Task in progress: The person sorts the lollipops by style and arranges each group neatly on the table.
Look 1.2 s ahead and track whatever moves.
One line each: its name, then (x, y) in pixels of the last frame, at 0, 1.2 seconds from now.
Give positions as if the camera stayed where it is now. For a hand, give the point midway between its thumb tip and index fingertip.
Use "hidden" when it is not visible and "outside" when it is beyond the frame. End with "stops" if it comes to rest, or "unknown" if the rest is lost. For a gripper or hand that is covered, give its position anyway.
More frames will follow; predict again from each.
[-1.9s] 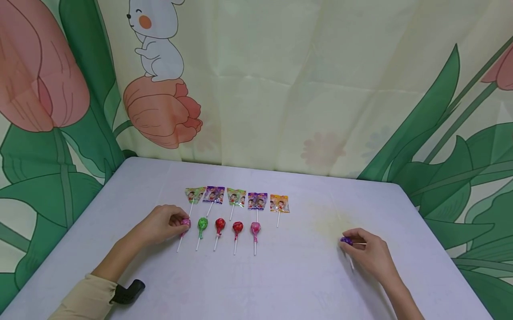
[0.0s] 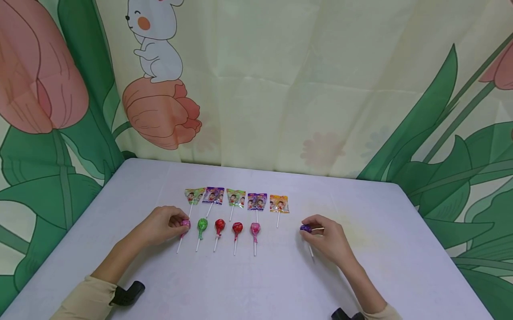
purple round lollipop: (306, 229) (280, 227)
right hand: (305, 229) (279, 229)

